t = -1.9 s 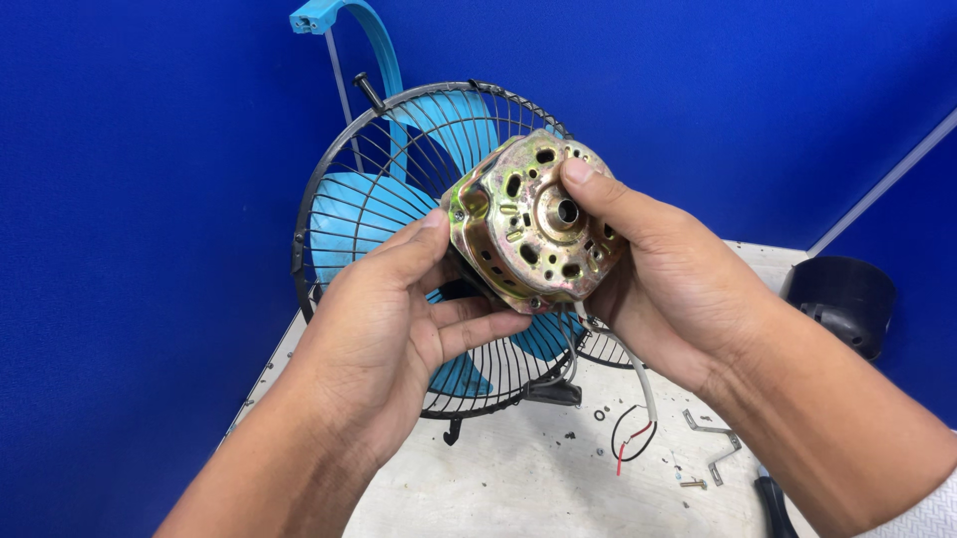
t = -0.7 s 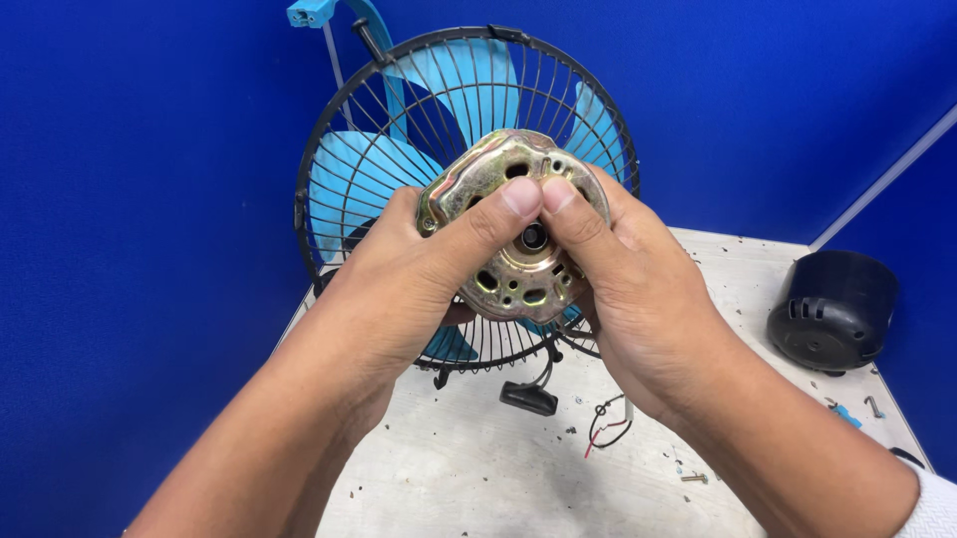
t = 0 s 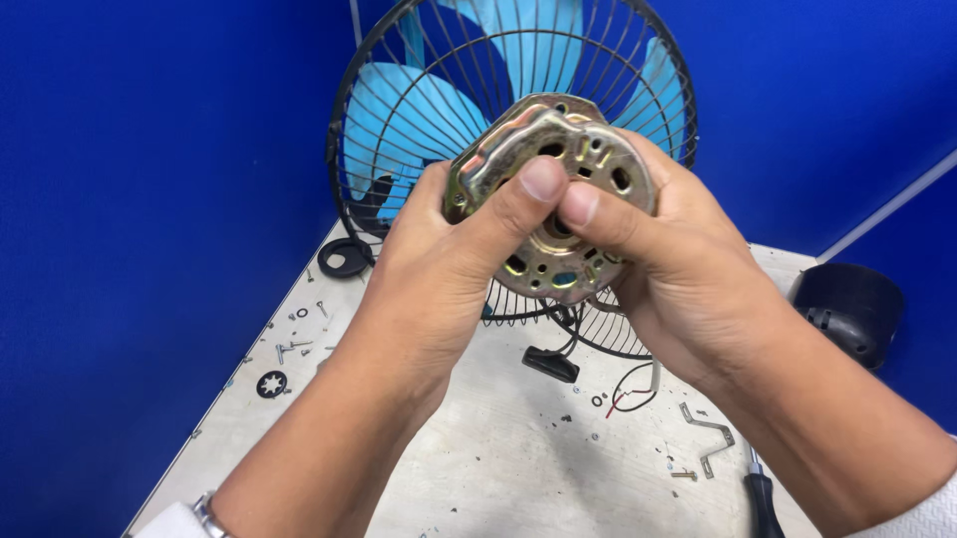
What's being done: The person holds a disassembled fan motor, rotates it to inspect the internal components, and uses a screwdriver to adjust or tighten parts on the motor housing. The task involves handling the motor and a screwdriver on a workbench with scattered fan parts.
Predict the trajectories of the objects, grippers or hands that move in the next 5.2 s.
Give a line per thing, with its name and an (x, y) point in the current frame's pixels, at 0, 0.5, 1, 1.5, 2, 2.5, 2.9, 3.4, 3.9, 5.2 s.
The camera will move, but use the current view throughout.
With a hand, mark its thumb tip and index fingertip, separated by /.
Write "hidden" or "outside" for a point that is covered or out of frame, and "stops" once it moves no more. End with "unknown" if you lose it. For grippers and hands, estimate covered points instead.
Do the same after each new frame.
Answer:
metal fan motor with wire guard and blue blades: (550, 197) (570, 213) (541, 238) (535, 249) (547, 252) (559, 253) stops
long silver bolt: (295, 347) (295, 347) (309, 347) (385, 190) hidden hidden hidden (561, 211) hidden (542, 220)
left hand: (546, 158)/(535, 166) (261, 347)/(250, 330) (286, 373)/(288, 361) (352, 208)/(354, 198) (364, 241)/(361, 244) (548, 201)/(537, 195) (542, 210)/(547, 194) (532, 211)/(521, 204) (530, 201)/(530, 181) (272, 289)/(290, 294)
right hand: (572, 187)/(541, 146) (570, 211)/(574, 146) (550, 252)/(558, 176) (539, 270)/(547, 180) (551, 272)/(566, 189) (551, 273)/(579, 188) (540, 283)/(581, 191) (536, 281)/(576, 187) (528, 299)/(574, 184) (531, 302)/(594, 195)

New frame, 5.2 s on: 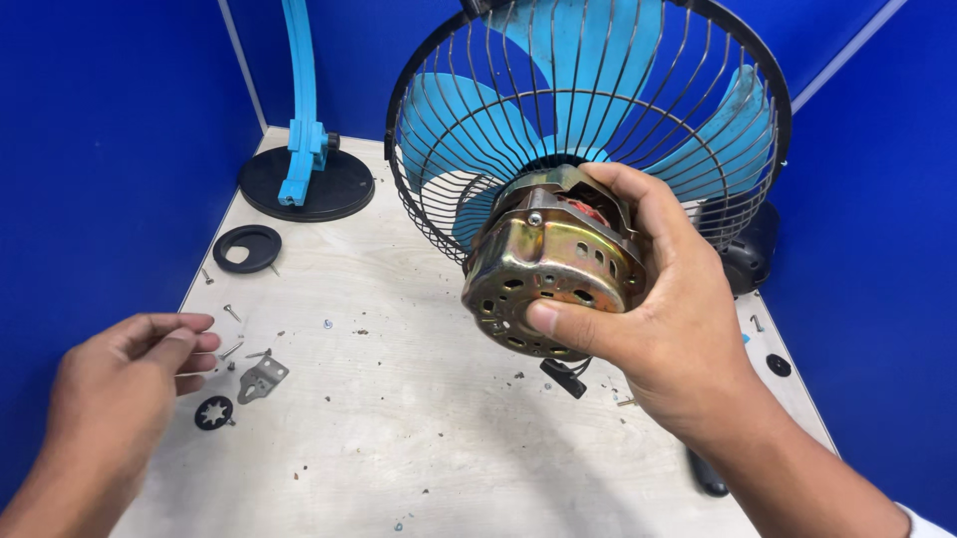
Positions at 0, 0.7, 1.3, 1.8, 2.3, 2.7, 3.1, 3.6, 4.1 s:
metal fan motor with wire guard and blue blades: (553, 254) (547, 244) (493, 178) (421, 239) (439, 251) (468, 263) (500, 268) (510, 240) (508, 242)
long silver bolt: (534, 218) (543, 206) (471, 79) (394, 158) (419, 172) (463, 186) (513, 206) (564, 228) (567, 238)
small metal nut: (646, 414) (646, 414) (646, 414) (646, 414) hidden hidden hidden (572, 182) (554, 202)
left hand: (186, 319)/(212, 318) (552, 325)/(506, 190) (513, 198)/(483, 118) (439, 268)/(386, 179) (469, 264)/(400, 190) (507, 281)/(415, 183) (542, 292)/(450, 194) (557, 319)/(472, 174) (543, 323)/(491, 171)
right hand: (530, 319)/(582, 175) (537, 309)/(570, 172) (728, 180)/(709, 119) (666, 330)/(659, 317) (561, 352)/(561, 342) (591, 331)/(590, 333) (631, 249)/(626, 250) (572, 176)/(566, 173) (564, 194)/(556, 192)

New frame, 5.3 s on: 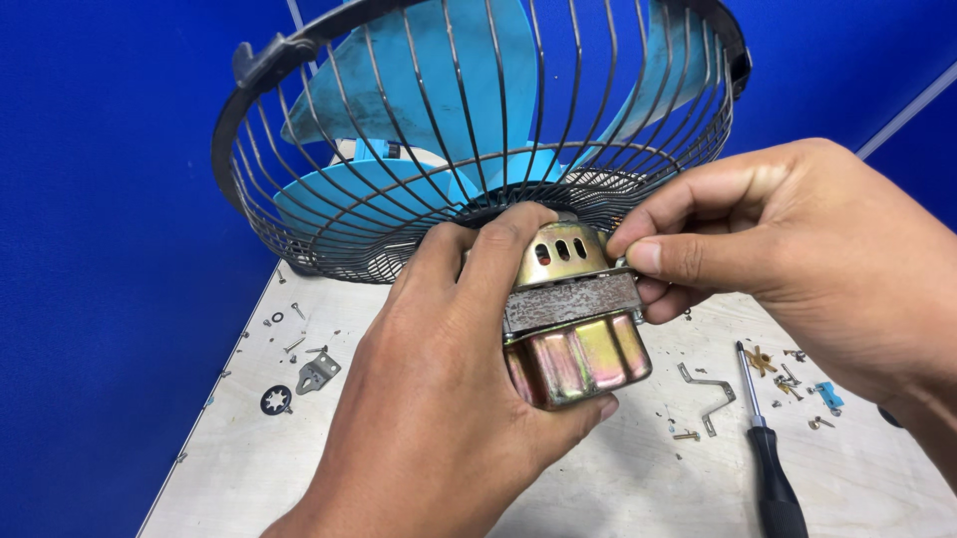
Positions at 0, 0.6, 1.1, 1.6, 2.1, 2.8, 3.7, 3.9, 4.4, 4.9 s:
metal fan motor with wire guard and blue blades: (568, 303) (565, 289) (557, 277) (560, 280) (560, 278) (561, 273) (562, 275) (562, 275) (562, 275) (554, 255)
long silver bolt: (636, 306) (634, 289) (626, 270) (631, 273) (632, 272) (632, 265) (636, 266) (636, 267) (639, 267) (631, 236)
small metal nut: (621, 262) hidden hidden hidden hidden hidden (610, 223) (609, 223) hidden hidden
left hand: (602, 406)/(541, 214) (601, 390)/(532, 203) (601, 380)/(517, 183) (606, 385)/(526, 185) (598, 382)/(531, 187) (606, 377)/(513, 180) (606, 381)/(526, 179) (605, 378)/(527, 181) (609, 384)/(528, 183) (625, 360)/(509, 157)
right hand: (639, 252)/(632, 243) (653, 260)/(629, 231) (647, 291)/(619, 226) (648, 286)/(614, 218) (647, 285)/(614, 215) (642, 273)/(613, 213) (647, 281)/(619, 212) (649, 281)/(621, 212) (650, 282)/(622, 221) (644, 243)/(614, 174)

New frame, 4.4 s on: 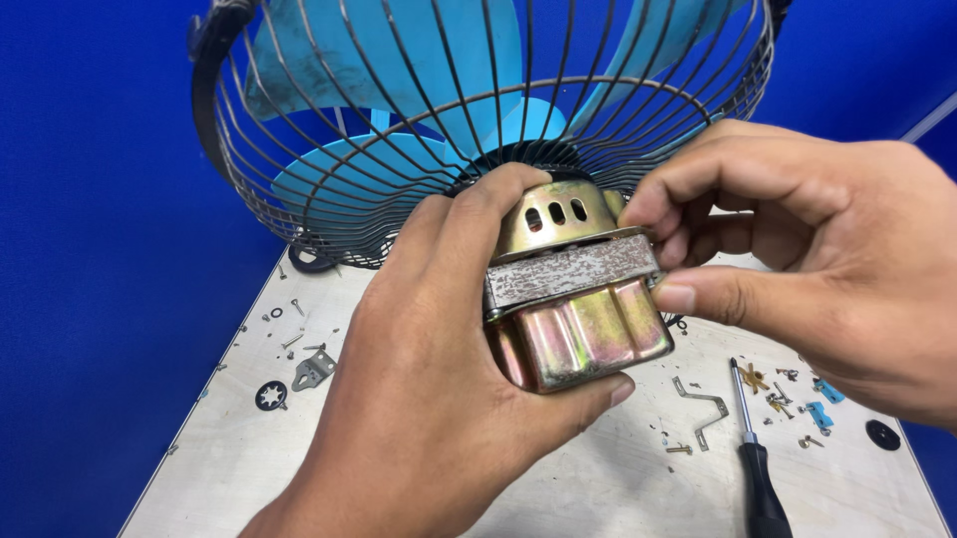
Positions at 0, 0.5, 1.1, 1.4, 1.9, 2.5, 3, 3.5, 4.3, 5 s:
metal fan motor with wire guard and blue blades: (571, 276) (564, 255) (571, 251) (519, 225) (458, 207) (443, 191) (443, 187) (446, 196) stops
black-handled screwdriver: (752, 451) (752, 451) (752, 451) (752, 451) (800, 488) (822, 495) outside (801, 532) outside outside
long silver bolt: (652, 273) (646, 240) (659, 238) (609, 197) (530, 165) (513, 147) (519, 153) (527, 165) stops
left hand: (616, 395)/(540, 179) (634, 370)/(521, 150) (639, 369)/(520, 142) (603, 313)/(473, 127) (564, 277)/(402, 117) (545, 257)/(377, 110) (535, 264)/(372, 132) (546, 268)/(379, 130) (543, 266)/(374, 113) (544, 274)/(375, 119)
right hand: (663, 290)/(636, 225) (659, 247)/(630, 174) (696, 237)/(673, 113) (787, 297)/(777, 248) (777, 534)/(830, 520) (814, 509)/(850, 426) (811, 497)/(816, 406) (807, 506)/(812, 408) (809, 506)/(833, 413) (803, 503)/(821, 407)

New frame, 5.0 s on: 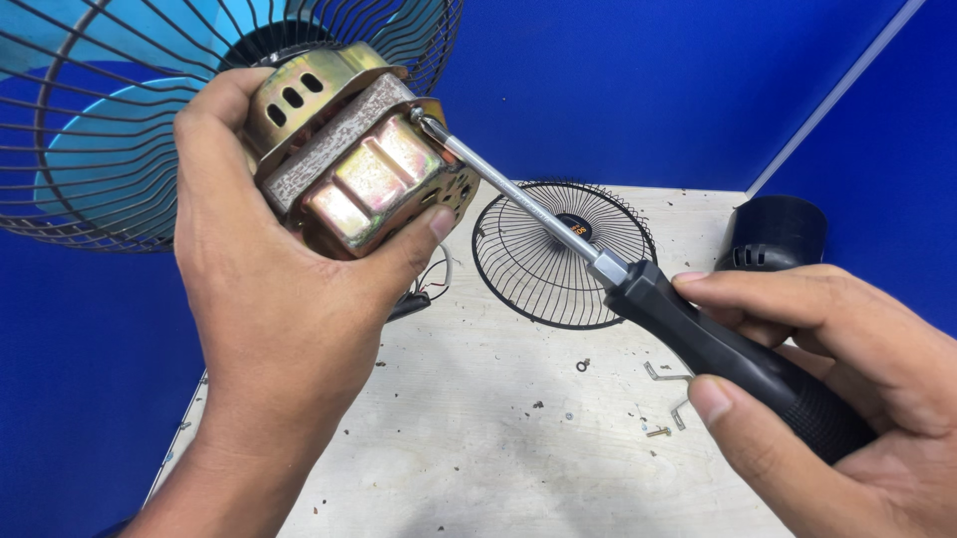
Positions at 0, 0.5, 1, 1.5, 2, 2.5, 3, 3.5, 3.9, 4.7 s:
metal fan motor with wire guard and blue blades: (353, 146) (349, 145) (341, 149) (350, 163) (334, 186) (350, 199) (363, 206) (372, 213) stops
black-handled screwdriver: (640, 291) (631, 292) (603, 312) (600, 320) (564, 366) (528, 428) (510, 458) (497, 460) stops
long silver bolt: (416, 112) (410, 109) (403, 114) (415, 131) (403, 162) (420, 185) (433, 196) (445, 201) stops
left hand: (453, 212)/(282, 82) (449, 206)/(282, 92) (444, 206)/(273, 83) (443, 221)/(288, 95) (419, 253)/(274, 122) (430, 286)/(299, 124) (434, 303)/(326, 129) (444, 309)/(335, 131) (442, 310)/(342, 139) (450, 303)/(344, 136)
right hand: (699, 371)/(693, 286) (681, 381)/(689, 296) (727, 339)/(639, 306) (677, 360)/(638, 369) (602, 422)/(576, 380) (575, 463)/(522, 447) outside/(515, 497) (527, 162)/(494, 124) (464, 180)/(436, 153) (441, 142)/(435, 151)

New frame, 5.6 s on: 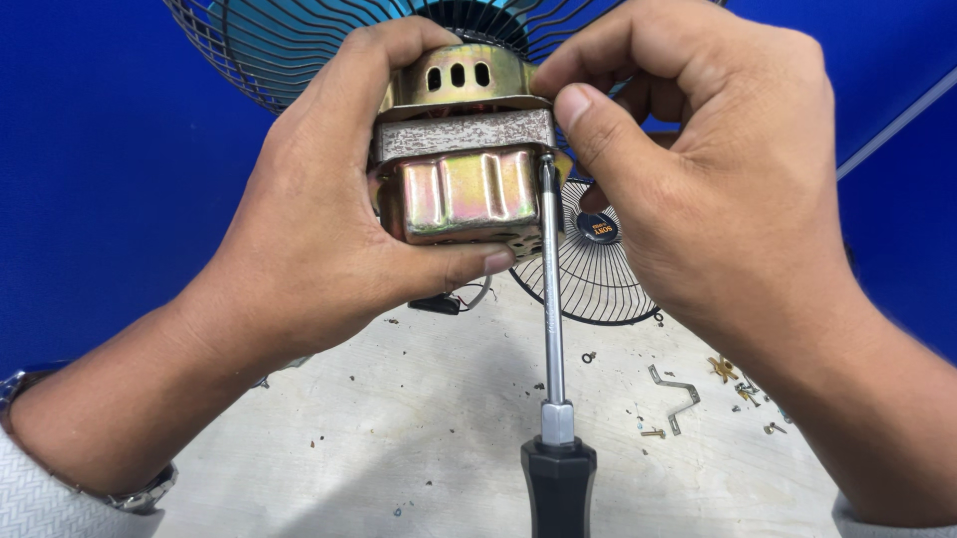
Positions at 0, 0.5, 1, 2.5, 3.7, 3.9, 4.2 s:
right hand: (568, 88)/(548, 87) (564, 94)/(550, 85) (563, 92)/(545, 83) (572, 102)/(553, 90) (581, 95)/(549, 93) (594, 97)/(556, 98) (609, 112)/(561, 100)

